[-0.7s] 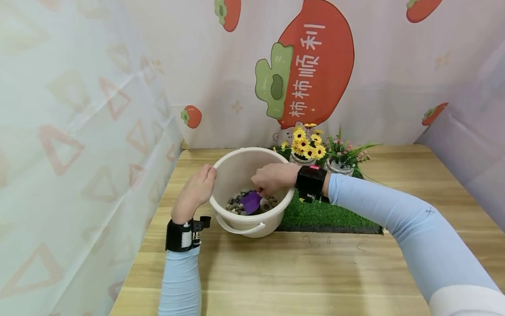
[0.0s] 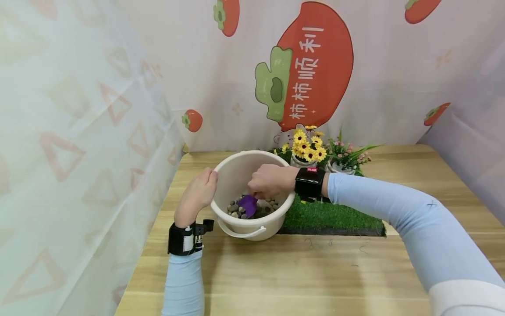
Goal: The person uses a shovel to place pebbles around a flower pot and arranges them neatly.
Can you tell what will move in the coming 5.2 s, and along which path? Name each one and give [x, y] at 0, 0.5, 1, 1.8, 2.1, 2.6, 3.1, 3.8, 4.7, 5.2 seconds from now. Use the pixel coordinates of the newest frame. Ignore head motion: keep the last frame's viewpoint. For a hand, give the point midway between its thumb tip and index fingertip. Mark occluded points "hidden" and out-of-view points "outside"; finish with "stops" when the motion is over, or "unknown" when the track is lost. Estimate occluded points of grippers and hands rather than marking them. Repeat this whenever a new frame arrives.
purple shovel with pink handle: [251, 201] [249, 202] [252, 193] [264, 174] [268, 171] [290, 163] [314, 161] [343, 172] [348, 191] [348, 195]
scoopful of pebbles: hidden [239, 211] [230, 200] [241, 176] [245, 172] [267, 162] [289, 156] [318, 164] [328, 183] [329, 184]
right hand: [256, 196] [251, 200] [252, 191] [268, 175] [274, 171] [298, 164] [321, 163] [348, 176] [354, 196] [355, 199]

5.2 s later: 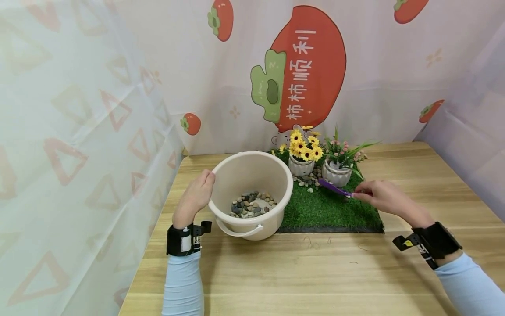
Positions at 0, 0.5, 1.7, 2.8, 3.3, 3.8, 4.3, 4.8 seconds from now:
purple shovel with pink handle: [345, 193] [354, 193] [382, 177] [364, 185] [372, 200] [392, 193] [395, 187] [398, 183]
scoopful of pebbles: [326, 183] [333, 186] [342, 188] stops
right hand: [352, 197] [361, 196] [387, 181] [375, 190] [382, 206] [401, 199] [397, 191] [402, 190]

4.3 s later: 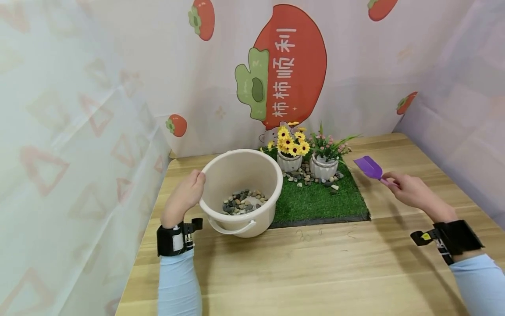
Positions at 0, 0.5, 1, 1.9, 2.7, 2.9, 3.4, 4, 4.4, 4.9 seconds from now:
left hand: [200, 175] [199, 175] [199, 175] [198, 176] [197, 176] [198, 176] [191, 167] [190, 163] [196, 173] [193, 184]
right hand: [381, 180] [385, 179] [385, 181] [383, 187] [381, 187] [382, 185] [361, 164] [297, 150] [270, 160] [260, 159]

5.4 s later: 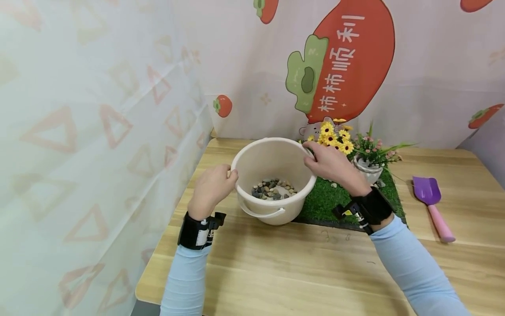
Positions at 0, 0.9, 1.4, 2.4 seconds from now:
white plastic bucket: [273, 182] [265, 176] [252, 166] [238, 156]
left hand: [230, 175] [220, 172] [209, 160] [203, 154]
right hand: [300, 152] [290, 144] [276, 135] [258, 124]

